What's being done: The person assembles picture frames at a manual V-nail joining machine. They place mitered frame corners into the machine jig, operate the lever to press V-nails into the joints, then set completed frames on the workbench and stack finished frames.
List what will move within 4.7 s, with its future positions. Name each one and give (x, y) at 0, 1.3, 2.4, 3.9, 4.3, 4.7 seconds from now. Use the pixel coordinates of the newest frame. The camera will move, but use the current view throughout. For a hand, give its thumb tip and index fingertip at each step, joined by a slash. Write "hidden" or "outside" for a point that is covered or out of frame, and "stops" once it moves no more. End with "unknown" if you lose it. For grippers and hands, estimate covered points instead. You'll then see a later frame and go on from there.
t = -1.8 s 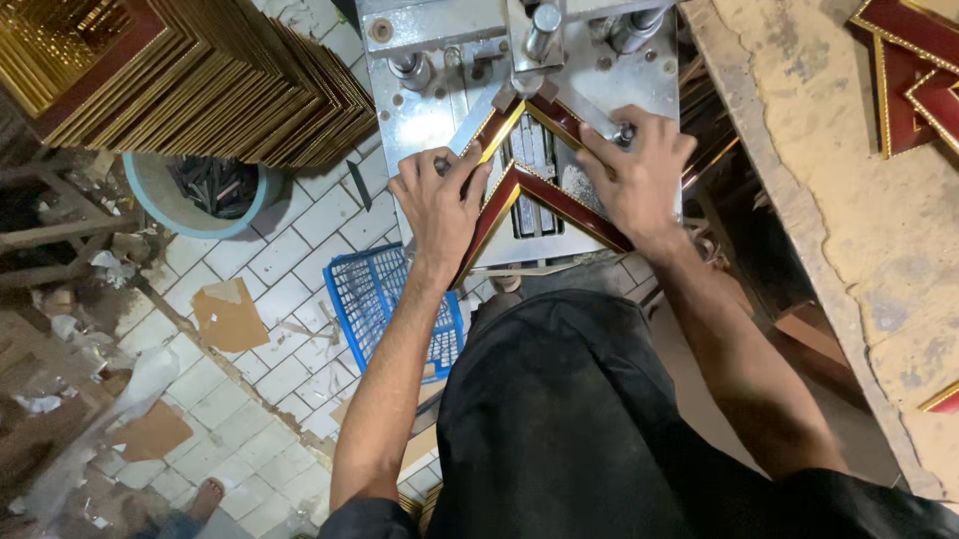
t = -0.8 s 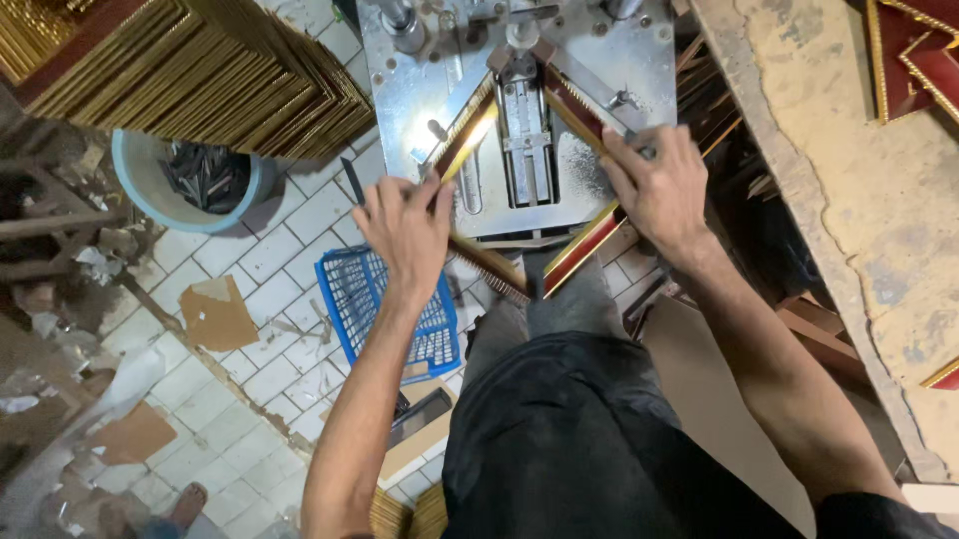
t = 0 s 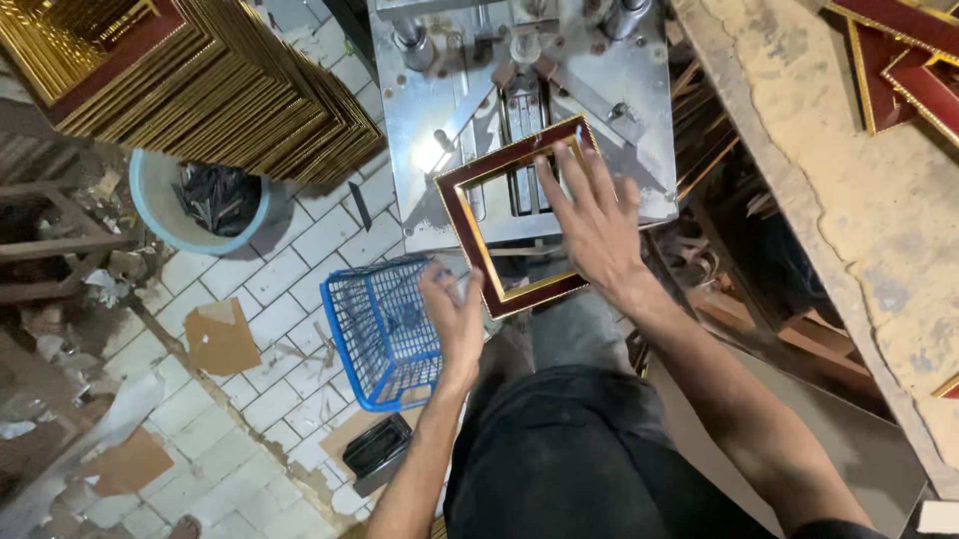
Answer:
red and gold picture frame: (527, 217) (533, 179) (940, 61) (940, 61) (938, 70) (936, 176)
left hand: (483, 263)/(458, 254) (498, 137)/(474, 127) (484, 196)/(469, 178) (536, 316)/(524, 300) (536, 319)/(522, 304) (632, 300)/(594, 243)
right hand: (562, 184)/(540, 143) (577, 131)/(602, 93) (861, 257)/(919, 238) unknown

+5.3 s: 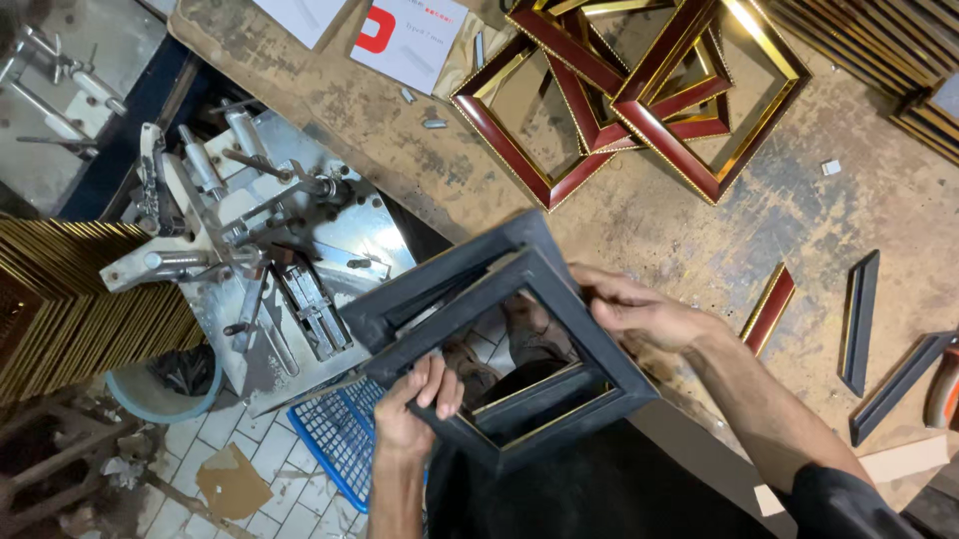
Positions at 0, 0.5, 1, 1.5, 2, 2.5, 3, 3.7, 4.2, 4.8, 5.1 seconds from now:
red and gold picture frame: (512, 352) (473, 400) (454, 402) (458, 402) (465, 402) (408, 424) (348, 417) (356, 520) hidden hidden hidden
bunch of red and gold picture frames with black backs: (632, 93) (618, 84) (601, 84) (606, 87) (579, 104) (586, 144) (520, 399) (508, 479) (538, 485) (678, 348) (695, 263)
left hand: (411, 374)/(422, 382) (441, 425)/(455, 410) (445, 427)/(455, 418) (449, 421)/(459, 415) (461, 422)/(468, 413) (434, 446)/(436, 408) (372, 426)/(403, 383) (397, 512)/(446, 464) (433, 494)/(521, 452) (611, 377)/(669, 346) (693, 273)/(733, 283)
right hand: (605, 309)/(557, 283) (669, 173)/(674, 129) (644, 142)/(629, 73) (634, 167)/(639, 91) (608, 190)/(580, 144) (623, 226)/(610, 148) (672, 389)/(585, 333) (547, 432)/(533, 372) (532, 418)/(512, 376) (612, 349)/(585, 322) (643, 301)/(632, 274)

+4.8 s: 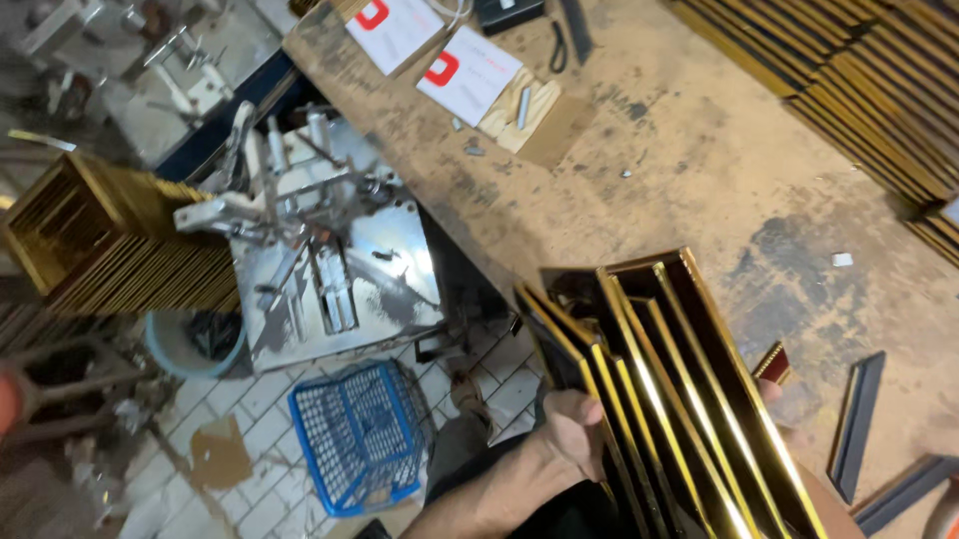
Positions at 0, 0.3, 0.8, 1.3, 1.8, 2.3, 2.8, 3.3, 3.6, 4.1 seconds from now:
bunch of red and gold picture frames with black backs: (667, 397) (710, 319) (652, 306) (714, 258) (714, 299) (625, 343) (842, 376) outside outside outside
left hand: (591, 405)/(655, 391) (695, 327)/(733, 345) (581, 291)/(618, 271) (638, 302)/(595, 213) (615, 344)/(591, 241) (553, 356)/(561, 336) (707, 412)/(718, 311) outside outside (931, 283)/(887, 235)
right hand: (610, 399)/(590, 367) (652, 360)/(648, 333) (704, 317)/(710, 291) (749, 322)/(762, 280) (742, 373)/(735, 345) (709, 380)/(738, 307) (844, 473)/(869, 410) outside outside outside

